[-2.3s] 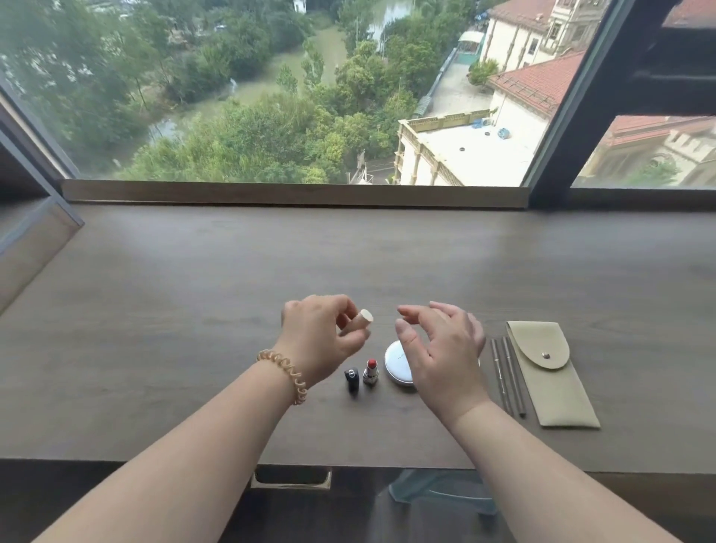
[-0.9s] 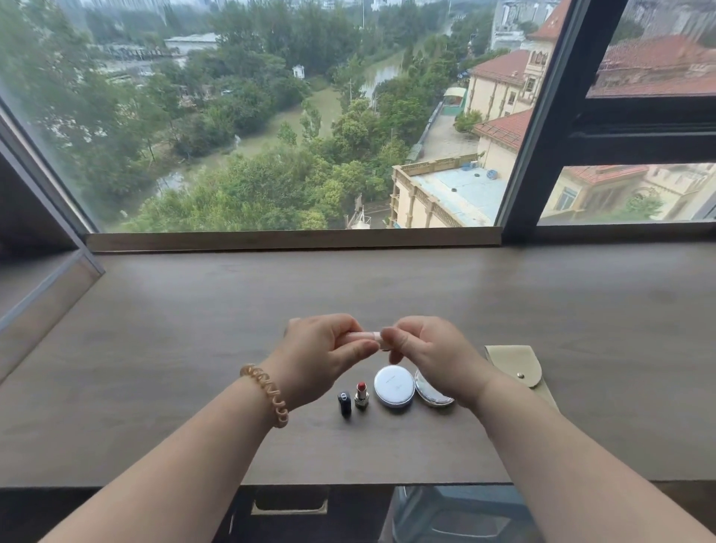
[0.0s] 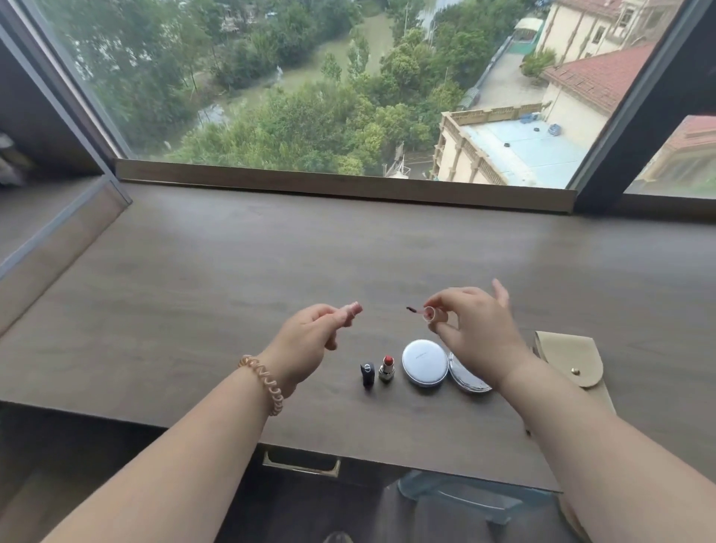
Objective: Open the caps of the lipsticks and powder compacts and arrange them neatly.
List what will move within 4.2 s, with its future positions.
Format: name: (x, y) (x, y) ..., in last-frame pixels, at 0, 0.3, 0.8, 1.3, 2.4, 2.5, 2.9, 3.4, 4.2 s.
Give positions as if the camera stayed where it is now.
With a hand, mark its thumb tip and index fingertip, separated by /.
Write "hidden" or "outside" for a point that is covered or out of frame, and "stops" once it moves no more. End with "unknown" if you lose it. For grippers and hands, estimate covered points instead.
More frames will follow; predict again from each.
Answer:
pink lip gloss tube: (345, 313) (348, 315) (362, 332) (368, 338) stops
lip gloss applicator cap: (428, 313) (405, 316) (382, 339) stops
matte silver compact with white puff: (425, 363) (425, 363) (425, 363) (425, 363) (477, 323) (497, 327) (543, 330) (510, 327) (465, 376)
left hand: (349, 307)/(355, 323) (355, 324)/(352, 316) (368, 334)/(368, 333) (369, 341)/(376, 328) (499, 336)/(478, 299) (521, 339)/(498, 305) (568, 342)/(566, 324) (516, 337)/(518, 319) (449, 388)/(459, 379)
right hand: (431, 316)/(425, 313) (398, 328)/(404, 320) (381, 342)/(378, 336) (384, 345)/(375, 325) (483, 349)/(465, 306) (507, 351)/(484, 307) (557, 350)/(521, 310) (547, 311)/(498, 301) (501, 289)/(512, 332)

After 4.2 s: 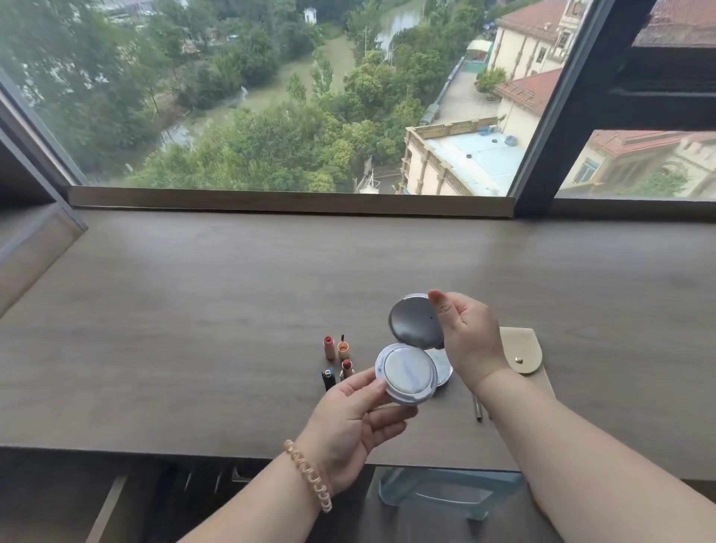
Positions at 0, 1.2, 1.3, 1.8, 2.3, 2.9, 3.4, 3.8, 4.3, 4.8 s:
matte silver compact with white puff: (407, 369) (384, 377) (383, 377) (389, 374) stops
shiny compact with black puff: (437, 367) (437, 367) (427, 363) (429, 363) (430, 347) (450, 365) (467, 385) (447, 387) (431, 385) (435, 384)
left hand: (394, 381)/(403, 373) (387, 390)/(371, 386) (385, 390)/(366, 387) (390, 396)/(366, 393) (447, 363)/(428, 327) (469, 379)/(454, 338) (475, 408)/(468, 380) (456, 410)/(440, 387) (441, 403)/(427, 415) (441, 401)/(438, 417)
right hand: (432, 288)/(449, 326) (405, 386)/(406, 369) (419, 381)/(423, 352) (423, 379)/(430, 335) (442, 354)/(429, 334) (471, 347)/(446, 341) (501, 317)/(470, 348) (461, 341)/(464, 349) (440, 335)/(446, 344) (443, 329)/(445, 343)

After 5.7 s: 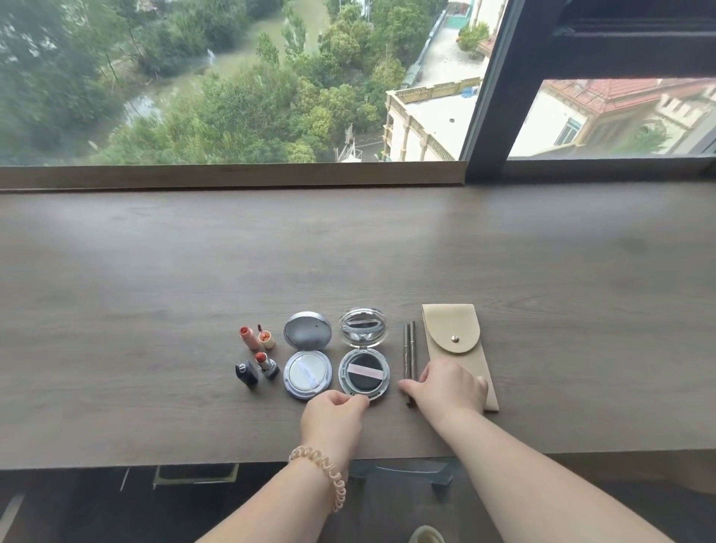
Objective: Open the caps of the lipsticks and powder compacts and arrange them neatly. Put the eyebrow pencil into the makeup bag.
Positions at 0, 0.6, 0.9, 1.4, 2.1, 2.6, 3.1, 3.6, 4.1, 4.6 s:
dark brown eyebrow pencil: (413, 359) (423, 342) (446, 343) (481, 339) (465, 328) (503, 297) (528, 329) (441, 372) (455, 355) (455, 355)
slim gray-brown eyebrow pencil: (406, 356) (406, 356) (406, 356) (406, 356) (406, 356) (406, 356) (406, 356) (406, 356) (409, 363) (416, 374)
dark brown pencil cap: hidden hidden hidden hidden hidden hidden (367, 351) (377, 365) (386, 377) (395, 388)
left hand: (364, 395)/(360, 408) (357, 370)/(353, 374) (411, 327)/(418, 313) (435, 338)/(429, 342) (411, 318)/(409, 339) (435, 308)/(430, 337) (364, 343)/(362, 361) (394, 354)/(392, 364) (392, 350)/(386, 351) (363, 343)/(362, 347)
right hand: (402, 375)/(425, 378) (419, 370)/(436, 385) (460, 360)/(472, 356) (492, 308)/(486, 323) (468, 285)/(469, 303) (445, 272)/(437, 300) (481, 315)/(479, 310) (440, 367)/(419, 330) (422, 395)/(416, 382) (424, 381)/(426, 392)

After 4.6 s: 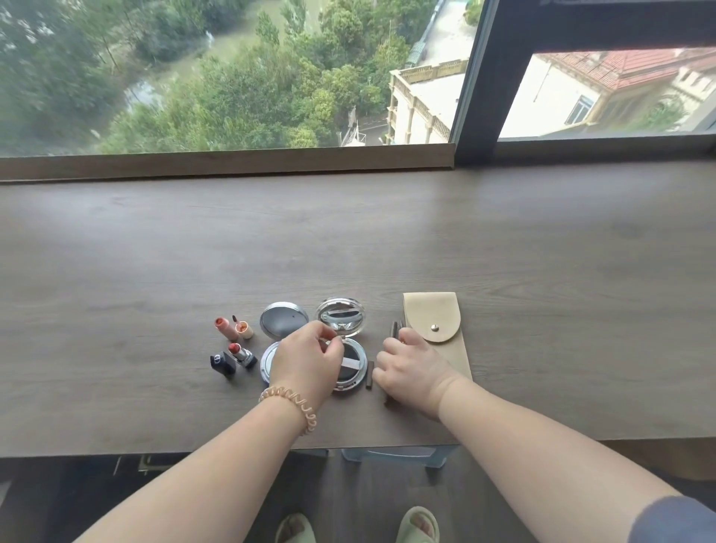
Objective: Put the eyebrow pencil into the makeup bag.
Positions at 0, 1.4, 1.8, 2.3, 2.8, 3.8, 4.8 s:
slim gray-brown eyebrow pencil: (390, 364) (529, 282) (428, 327) (401, 348) (413, 353) stops
gray-brown pencil cap: hidden hidden (369, 348) (376, 357) (382, 365) stops
beige makeup pouch: (437, 341) (437, 341) (437, 341) (437, 341) (437, 347) (436, 357) (488, 434)
left hand: (335, 334)/(335, 338) (342, 347)/(346, 360) (385, 360)/(373, 345) (387, 368)/(379, 349) (389, 361)/(388, 337) (412, 328)/(438, 334) (511, 452)/(511, 403)
right hand: (401, 371)/(402, 382) (505, 257)/(499, 282) (415, 343)/(412, 304) (401, 370)/(386, 330) (439, 339)/(442, 309) (440, 319)/(452, 337) (539, 318)/(539, 344)

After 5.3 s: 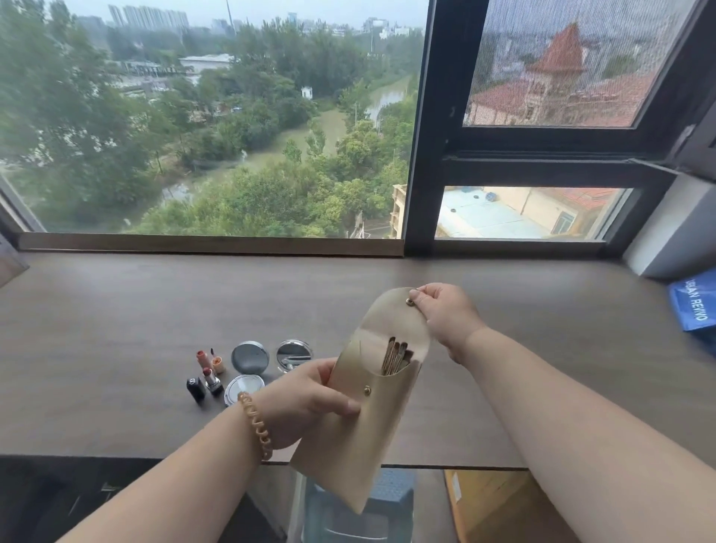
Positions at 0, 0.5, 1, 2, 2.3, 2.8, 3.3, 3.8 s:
beige makeup pouch: (360, 414) (338, 412) (334, 416) (351, 425) (364, 412) (382, 416) (376, 397) (375, 396)
bunch of makeup brushes: (395, 357) (378, 372) (372, 382) (378, 355) (377, 345) (385, 365) (374, 357) (374, 358)
left hand: (358, 416)/(376, 389) (338, 408)/(357, 388) (331, 413)/(351, 395) (364, 417)/(371, 399) (372, 404)/(380, 389) (370, 440)/(361, 439) (367, 412)/(351, 412) (365, 404)/(353, 409)
right hand: (410, 291)/(406, 306) (377, 375)/(366, 368) (372, 397)/(371, 385) (383, 328)/(392, 313) (395, 362)/(396, 367) (403, 379)/(401, 375) (387, 367)/(389, 359) (392, 372)/(394, 364)

